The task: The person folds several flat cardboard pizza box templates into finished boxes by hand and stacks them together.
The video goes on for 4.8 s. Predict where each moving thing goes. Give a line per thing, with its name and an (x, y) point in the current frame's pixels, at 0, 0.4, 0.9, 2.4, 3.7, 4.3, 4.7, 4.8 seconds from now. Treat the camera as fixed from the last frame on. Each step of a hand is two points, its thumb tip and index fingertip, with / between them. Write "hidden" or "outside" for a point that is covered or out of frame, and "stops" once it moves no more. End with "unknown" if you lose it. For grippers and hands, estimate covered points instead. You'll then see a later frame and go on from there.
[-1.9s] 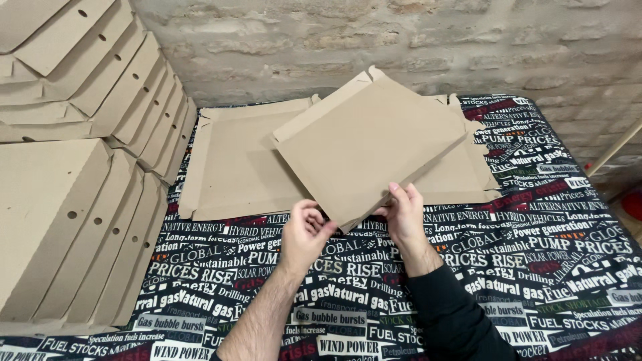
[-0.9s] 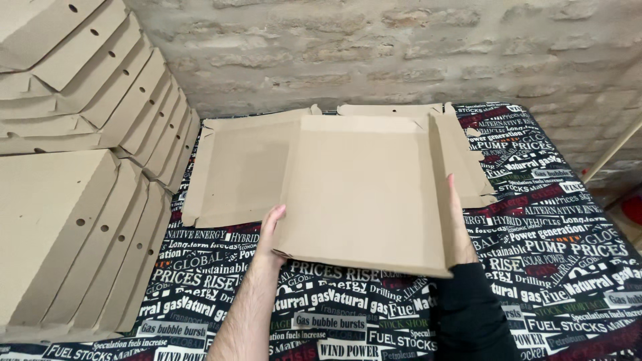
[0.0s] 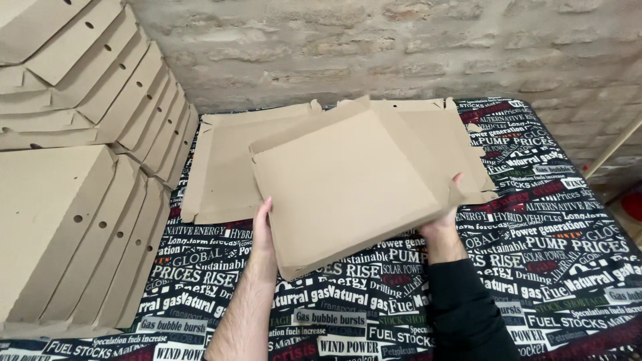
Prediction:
brown cardboard pizza box base: (349, 187) (351, 210) (370, 160) (288, 187) (260, 195) stops
brown cardboard pizza box lid with holes: (429, 148) (429, 148) (429, 148) (429, 148) (416, 166) stops
left hand: (275, 197)/(279, 196) (290, 202)/(295, 198) (335, 243)/(312, 193) (359, 251)/(344, 252) (350, 200)/(349, 195) (360, 199)/(361, 191) (366, 205)/(356, 195) (365, 204)/(354, 194)
right hand: (452, 179)/(405, 167) (416, 179)/(410, 181) (407, 181)/(408, 185) (363, 196)/(358, 197) (402, 185)/(407, 185) (397, 186)/(404, 188) (400, 190)/(406, 190) (399, 193)/(405, 192)

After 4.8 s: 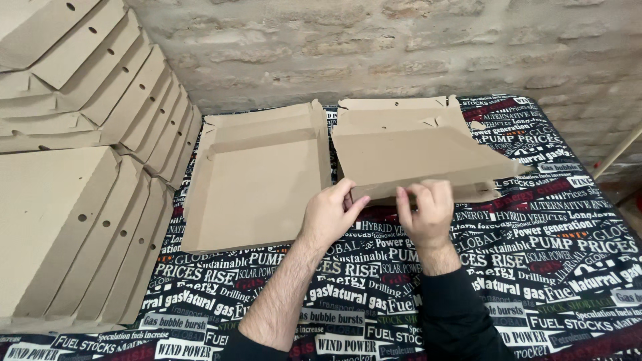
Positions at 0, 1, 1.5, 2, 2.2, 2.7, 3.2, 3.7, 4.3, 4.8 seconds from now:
brown cardboard pizza box lid with holes: (416, 158) (391, 180) (408, 145) (367, 155) (364, 157) (388, 196) (389, 146) (390, 145) (380, 142) (375, 155)
left hand: (366, 201)/(355, 191) (305, 211)/(289, 194) (372, 236)/(362, 209) (319, 210)/(312, 199) (307, 204)/(299, 192) (313, 204)/(313, 194) (356, 247)/(324, 195) (355, 233)/(349, 210) (318, 210)/(293, 189) (299, 206)/(296, 191)
right hand: (401, 190)/(407, 189) (458, 173)/(445, 175) (447, 171)/(451, 181) (411, 184)/(406, 171) (482, 184)/(434, 153) (488, 153)/(460, 149) (437, 178)/(432, 179) (420, 181)/(422, 177) (415, 183)/(418, 174) (506, 167)/(451, 144)

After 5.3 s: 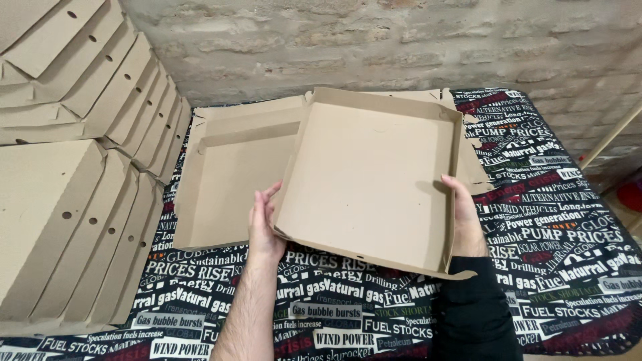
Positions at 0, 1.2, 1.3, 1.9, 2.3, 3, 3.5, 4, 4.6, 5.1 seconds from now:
brown cardboard pizza box lid with holes: (371, 180) (389, 138) (386, 140) (383, 142) (414, 133) (327, 99) (218, 112) (237, 164) (252, 180) (252, 181)
left hand: (256, 190)/(280, 183) (353, 234)/(345, 222) (353, 234)/(345, 222) (335, 233)/(319, 207) (207, 243)/(174, 219) (212, 248)/(184, 232) (210, 254)/(181, 233) (207, 255)/(180, 233) (203, 255)/(179, 223) (208, 257)/(193, 227)
right hand: (432, 171)/(432, 174) (428, 170)/(429, 164) (423, 167)/(424, 161) (422, 171)/(427, 171) (448, 165)/(453, 155) (334, 123)/(352, 95) (243, 136)/(242, 106) (245, 203)/(237, 177) (259, 236)/(243, 211) (267, 247)/(254, 209)

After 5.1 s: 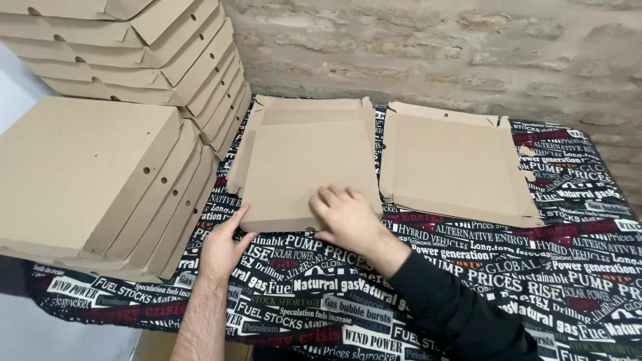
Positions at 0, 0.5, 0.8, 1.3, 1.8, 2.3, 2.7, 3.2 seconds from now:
brown cardboard pizza box lid with holes: (311, 172) (310, 172) (310, 171) (312, 172) (309, 167) (282, 156) (83, 172) (51, 164)
left hand: (255, 236)/(247, 205) (255, 236)/(245, 203) (256, 236)/(247, 203) (263, 242)/(253, 209) (260, 204)/(231, 211) (252, 214)/(235, 205) outside outside
right hand: (317, 237)/(311, 199) (374, 226)/(376, 213) (375, 221)/(377, 213) (373, 205)/(378, 210) (371, 208)/(374, 213) (380, 208)/(365, 227) (372, 212)/(362, 227) (367, 215)/(359, 230)

